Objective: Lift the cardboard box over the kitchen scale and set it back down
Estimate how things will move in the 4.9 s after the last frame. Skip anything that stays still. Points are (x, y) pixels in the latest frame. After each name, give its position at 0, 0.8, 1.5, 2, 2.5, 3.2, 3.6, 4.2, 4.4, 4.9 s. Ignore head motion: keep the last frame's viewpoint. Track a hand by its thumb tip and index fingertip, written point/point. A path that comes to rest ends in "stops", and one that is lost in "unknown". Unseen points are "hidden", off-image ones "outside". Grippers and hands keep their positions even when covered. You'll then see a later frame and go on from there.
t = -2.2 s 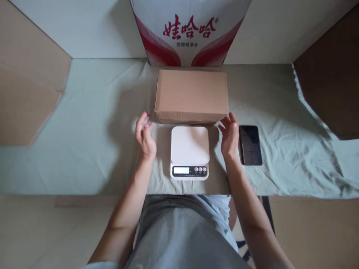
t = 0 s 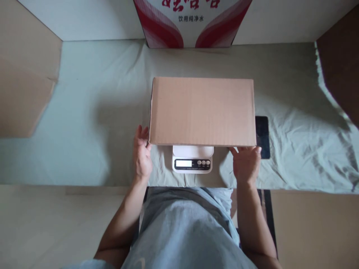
brown cardboard box: (203, 112) (207, 59) (198, 83) (198, 83) (212, 68) (202, 114) (203, 113) (203, 113) (204, 113) (219, 61)
left hand: (139, 142)/(141, 127) (147, 114)/(155, 89) (138, 113)/(147, 104) (146, 113)/(151, 103) (141, 128)/(155, 109) (143, 154)/(152, 139) (141, 140)/(148, 129) (142, 147)/(149, 134) (133, 154)/(144, 136) (132, 136)/(145, 114)
right hand: (262, 147)/(247, 132) (268, 110)/(242, 95) (251, 112)/(235, 104) (247, 113)/(233, 102) (271, 125)/(246, 107) (256, 159)/(233, 140) (259, 147)/(241, 134) (254, 149)/(252, 130) (260, 158)/(258, 134) (273, 144)/(261, 108)

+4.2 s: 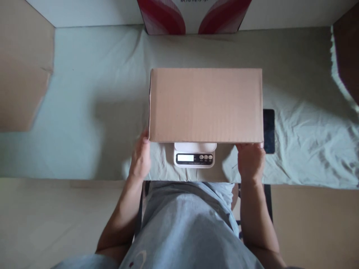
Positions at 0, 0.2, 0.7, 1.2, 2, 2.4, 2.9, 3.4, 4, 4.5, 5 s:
brown cardboard box: (206, 105) (207, 105) (228, 43) (202, 68) (202, 72) (202, 72) (219, 59) (210, 108) stops
left hand: (142, 140)/(150, 127) (133, 148)/(144, 129) (131, 128)/(145, 104) (148, 103)/(157, 91) (140, 109)/(148, 98) (140, 105)/(151, 88) (137, 110)/(158, 86) (143, 153)/(151, 127) (142, 150)/(147, 127) (143, 142)/(148, 127) (140, 146)/(145, 128)
right hand: (260, 143)/(258, 123) (266, 152)/(265, 127) (285, 136)/(272, 98) (243, 104)/(234, 91) (252, 109)/(247, 99) (252, 104)/(242, 93) (283, 109)/(252, 102) (267, 154)/(250, 133) (264, 151)/(248, 133) (262, 143)/(249, 131) (269, 149)/(258, 129)

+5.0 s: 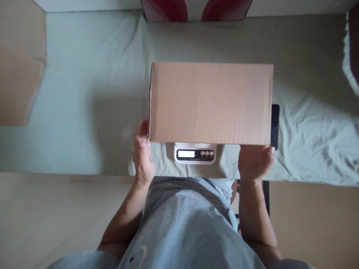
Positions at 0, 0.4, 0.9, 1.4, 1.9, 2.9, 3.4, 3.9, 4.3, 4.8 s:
brown cardboard box: (211, 103) (212, 101) (224, 36) (205, 63) (206, 63) (222, 44) (211, 96) stops
left hand: (140, 141)/(144, 123) (148, 154)/(156, 132) (149, 105)/(156, 77) (155, 96)/(159, 81) (137, 98)/(138, 86) (140, 102)/(159, 77) (146, 146)/(157, 122) unknown
right hand: (273, 146)/(263, 125) (265, 160)/(254, 135) (278, 105)/(262, 86) (250, 97)/(235, 86) (267, 102)/(259, 90) (298, 103)/(260, 86) (272, 153)/(251, 127) (276, 141)/(253, 122) (271, 139)/(250, 124) (269, 151)/(256, 127)

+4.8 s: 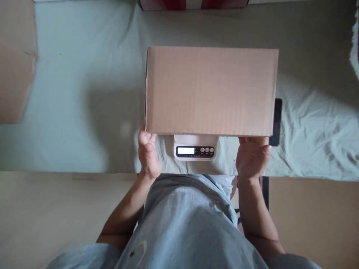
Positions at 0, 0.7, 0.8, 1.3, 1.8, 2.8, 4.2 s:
brown cardboard box: (211, 91) (216, 34) (212, 46) (207, 53) (207, 53) (222, 69) (211, 93)
left hand: (148, 146)/(151, 121) (153, 93)/(156, 69) (156, 94)/(158, 73) (145, 93)/(145, 79) (132, 94)/(141, 78) unknown
right hand: (272, 147)/(258, 123) (267, 90)/(248, 77) (260, 92)/(243, 81) (268, 92)/(249, 83) (271, 92)/(251, 85) (293, 130)/(264, 109) (274, 144)/(261, 126)

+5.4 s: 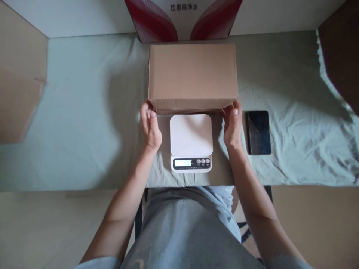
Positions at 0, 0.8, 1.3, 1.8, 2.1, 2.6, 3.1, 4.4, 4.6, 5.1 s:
brown cardboard box: (193, 78) (191, 79) (197, 71) (199, 105) (196, 107) (195, 108) (195, 108) (197, 75) stops
left hand: (151, 114)/(150, 102) (140, 115)/(145, 104) (132, 100)/(154, 86) (138, 143)/(147, 120) (135, 146)/(143, 123) (135, 140)/(141, 127) (140, 151)/(136, 135) unknown
right hand: (235, 110)/(230, 98) (241, 109)/(234, 97) (261, 97)/(227, 95) (262, 144)/(238, 127) (255, 147)/(233, 130) (254, 139)/(238, 127) (255, 150)/(245, 130) (221, 119)/(227, 100) (230, 116)/(241, 99) (241, 108)/(239, 97)

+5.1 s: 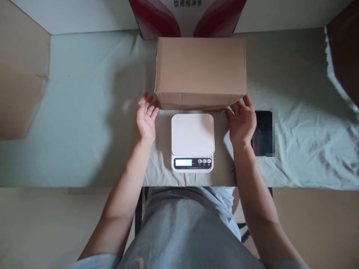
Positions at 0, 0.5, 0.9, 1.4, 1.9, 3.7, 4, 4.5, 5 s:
brown cardboard box: (201, 72) (209, 65) (202, 100) (200, 109) (198, 74) (198, 74) (198, 74) (212, 49) (203, 108)
left hand: (142, 103)/(148, 94) (161, 119)/(158, 106) (158, 149)/(149, 129) (155, 152)/(145, 132) (149, 145)/(146, 137) unknown
right hand: (245, 108)/(242, 96) (245, 118)/(241, 103) (239, 149)/(238, 133) (233, 154)/(237, 135) unknown

